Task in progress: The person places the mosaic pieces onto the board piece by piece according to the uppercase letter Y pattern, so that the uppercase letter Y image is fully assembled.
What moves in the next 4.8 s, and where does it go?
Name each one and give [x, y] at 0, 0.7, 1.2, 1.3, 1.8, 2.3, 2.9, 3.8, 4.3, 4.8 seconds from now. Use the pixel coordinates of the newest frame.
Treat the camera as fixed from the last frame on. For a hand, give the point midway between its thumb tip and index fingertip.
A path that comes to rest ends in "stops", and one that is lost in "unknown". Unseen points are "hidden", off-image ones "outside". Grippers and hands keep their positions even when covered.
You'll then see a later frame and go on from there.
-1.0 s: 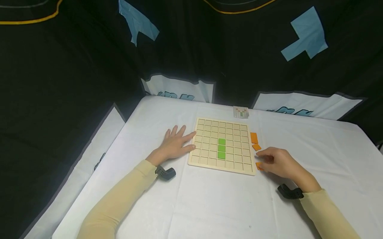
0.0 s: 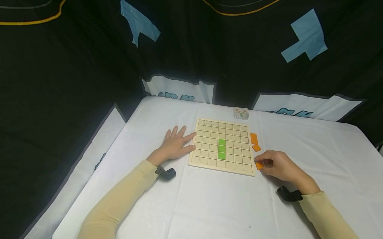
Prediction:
orange square mosaic tile: [259, 166] [259, 165] [259, 164] [258, 163] [246, 155] [233, 148] [224, 139] [215, 134] stops
right hand: [253, 165] [253, 165] [252, 163] [252, 162] [240, 155] [228, 146] [218, 138] [210, 133] stops

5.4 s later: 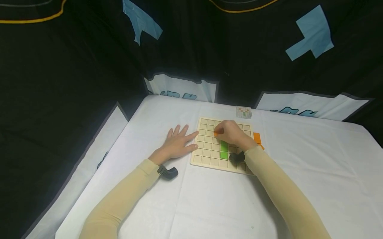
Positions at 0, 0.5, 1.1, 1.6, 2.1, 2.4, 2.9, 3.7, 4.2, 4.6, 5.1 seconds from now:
right hand: [211, 134] [211, 132] [223, 132] [240, 135] [251, 141] [253, 143] [254, 145] stops

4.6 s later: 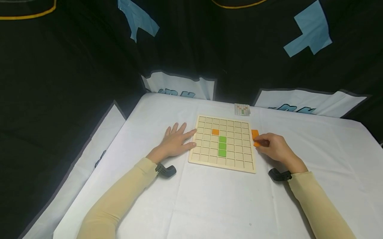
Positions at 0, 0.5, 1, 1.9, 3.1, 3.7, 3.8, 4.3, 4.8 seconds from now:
orange square mosaic tile: [257, 145] [257, 146] [256, 146] [256, 145] [233, 129] [217, 127] [214, 126] [209, 125] [208, 125]
right hand: [250, 144] [251, 145] [251, 145] [251, 145] [229, 129] [212, 126] [210, 126] [204, 125] [203, 126]

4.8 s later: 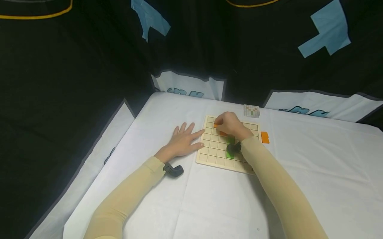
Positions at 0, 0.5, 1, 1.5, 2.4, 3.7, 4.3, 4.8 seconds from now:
right hand: [211, 126] [212, 127] [211, 127] [211, 127] [215, 126] [258, 134] [257, 136] [257, 137]

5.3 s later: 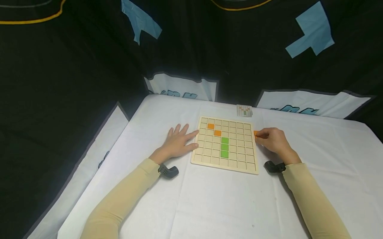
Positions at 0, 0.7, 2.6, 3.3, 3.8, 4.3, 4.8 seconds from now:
orange square mosaic tile: [257, 140] [260, 140] [259, 140] [255, 139] [244, 136] [236, 135] [232, 135]
right hand: [251, 137] [254, 140] [252, 140] [249, 137] [239, 136] [230, 135] [227, 135]

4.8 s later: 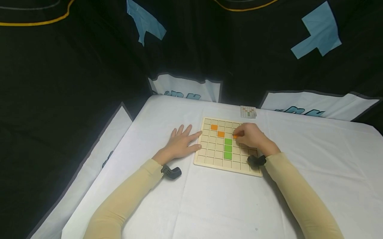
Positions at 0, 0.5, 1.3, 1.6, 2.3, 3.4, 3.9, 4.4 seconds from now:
right hand: [230, 136] [230, 136] [231, 136] [230, 136] [230, 136] [252, 130] [257, 131] [255, 133]

